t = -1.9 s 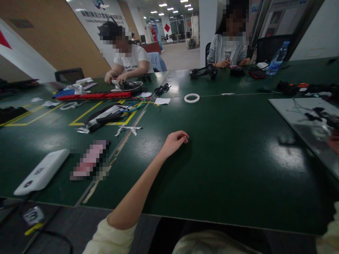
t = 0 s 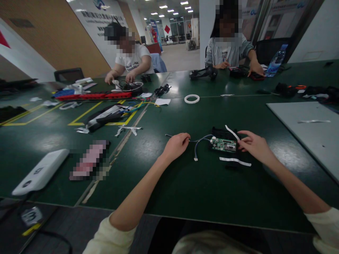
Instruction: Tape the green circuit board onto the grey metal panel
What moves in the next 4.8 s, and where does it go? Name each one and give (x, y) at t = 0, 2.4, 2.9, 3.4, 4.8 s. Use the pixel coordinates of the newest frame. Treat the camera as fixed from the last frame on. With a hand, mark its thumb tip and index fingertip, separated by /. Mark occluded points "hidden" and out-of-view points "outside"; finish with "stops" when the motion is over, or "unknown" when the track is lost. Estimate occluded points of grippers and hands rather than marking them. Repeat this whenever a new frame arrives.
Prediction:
loose white tape strip: (314, 121) hidden hidden (321, 114) (278, 118)
left hand: (188, 139)/(191, 140) (188, 140)/(192, 141) (187, 140)/(191, 141) (187, 141)/(191, 142) (207, 150)/(207, 131)

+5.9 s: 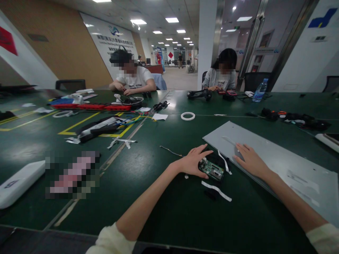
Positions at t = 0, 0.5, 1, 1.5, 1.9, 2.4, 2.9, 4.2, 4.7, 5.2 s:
green circuit board with black bracket, wires and attached tape: (212, 169) (213, 170) (218, 154) (221, 152) (218, 157) (200, 178) (185, 200) (209, 167) stops
grey metal panel: (271, 165) (268, 165) (272, 163) (268, 161) (264, 163) (242, 171) (230, 176) (219, 174) stops
loose white tape strip: (231, 144) (232, 146) (239, 148) (316, 144) (294, 141) (269, 142) (249, 142) (243, 143) (242, 143) (240, 142)
left hand: (208, 179)/(214, 151) (208, 181)/(213, 153) (215, 164)/(216, 141) (215, 138)/(213, 132) (214, 145)/(208, 139) (197, 166)/(187, 156) (175, 190)/(167, 172) (204, 181)/(207, 148) (199, 160)/(196, 139) (193, 156)/(189, 143)
right hand: (236, 157)/(236, 145) (234, 157)/(234, 145) (238, 152)/(237, 142) (299, 153)/(309, 148) (285, 153)/(297, 147) (269, 154)/(272, 146) (253, 158)/(252, 146) (249, 159)/(247, 146) (249, 158)/(247, 146) (244, 159)/(242, 145)

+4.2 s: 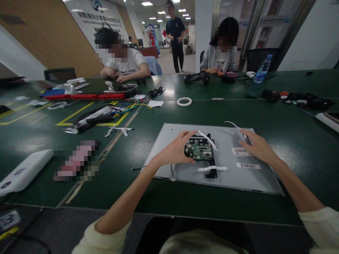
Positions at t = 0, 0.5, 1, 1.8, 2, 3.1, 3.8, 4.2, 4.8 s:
loose white tape strip: (236, 127) (235, 127) (233, 126) (238, 123) (243, 121) (250, 79) (237, 85) (230, 108) (224, 124)
left hand: (194, 164)/(198, 132) (190, 145)/(188, 125) (184, 141)/(181, 129) (183, 164)/(184, 134) (183, 164)/(184, 134) (287, 242)/(280, 226) (283, 220)/(277, 202) (222, 140)/(219, 141) (193, 134)/(193, 127)
right hand: (241, 142)/(239, 130) (241, 141)/(239, 129) (235, 142)/(235, 129) (241, 138)/(240, 127) (246, 135)/(246, 127) (255, 94)/(251, 90) (247, 90)/(240, 81) (243, 123)/(237, 118) (229, 134)/(228, 131)

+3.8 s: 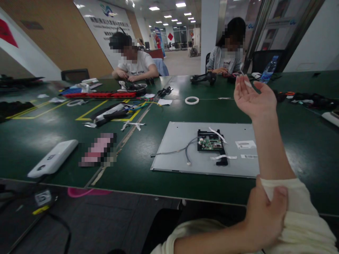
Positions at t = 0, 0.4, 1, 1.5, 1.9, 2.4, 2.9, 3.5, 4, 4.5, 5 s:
green circuit board with black bracket, wires and attached tape: (210, 143) (210, 143) (210, 143) (210, 143) (207, 138) (207, 139) (207, 137) (209, 134) stops
loose white tape strip: (246, 79) (238, 102) (231, 118) (227, 121) (228, 120) (227, 121) (227, 123) (227, 124) (227, 122) (218, 127) (220, 119)
left hand: (286, 191)/(281, 182) (231, 129)/(228, 131) (202, 127)/(202, 121) (200, 130)/(202, 119) (202, 140)/(203, 121) (199, 149)/(203, 123) (198, 149)/(204, 124) (200, 148)/(204, 124) (200, 147)/(204, 124) (199, 147)/(203, 123) (202, 147)/(205, 125)
right hand: (255, 84)/(249, 76) (250, 115)/(245, 110) (236, 126)/(235, 124) (232, 127)/(230, 126) (232, 126)/(230, 125) (232, 127)/(230, 126) (232, 128)/(230, 126) (232, 129)/(229, 127) (232, 130)/(229, 125) (222, 133)/(220, 130) (227, 133)/(222, 124)

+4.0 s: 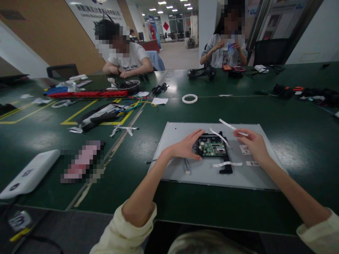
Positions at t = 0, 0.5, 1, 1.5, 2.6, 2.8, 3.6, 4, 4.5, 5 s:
loose white tape strip: (233, 128) (222, 135) (225, 125) (223, 131) (226, 140) (225, 145) (215, 143) (216, 146) (213, 147) (212, 148)
left hand: (201, 160)/(205, 131) (200, 159)/(205, 130) (204, 159)/(206, 132) (217, 135)/(220, 130) (210, 135)/(216, 127) (206, 130)/(214, 128) (214, 136)/(212, 138) (215, 133)/(209, 136) (212, 129)/(207, 137) (211, 128)/(207, 137)
right hand: (238, 138)/(235, 131) (227, 143)/(224, 138) (233, 142)/(227, 131) (234, 145)/(225, 135) (235, 147)/(228, 143) (236, 148)/(231, 146) (223, 153)/(219, 150) (218, 157)/(215, 155) (214, 157)/(212, 157) (214, 158)/(211, 156)

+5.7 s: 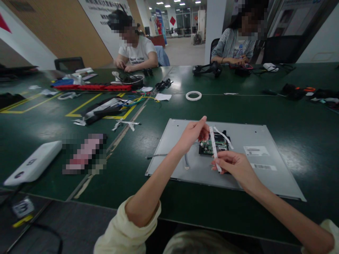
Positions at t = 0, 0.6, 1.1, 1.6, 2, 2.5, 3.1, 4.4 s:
left hand: (208, 117)/(210, 134) (209, 118)/(210, 134) (210, 119)/(212, 135) (209, 117)/(213, 136) (212, 121)/(214, 136) (215, 127)/(211, 137) (215, 128)/(211, 137) (209, 126)/(204, 134)
right hand: (215, 160)/(213, 159) (215, 159)/(214, 159) (215, 160)/(213, 159) (215, 161)/(213, 160) (215, 161)/(214, 159) (215, 168)/(211, 157) (215, 172)/(211, 156) (217, 171)/(212, 148)

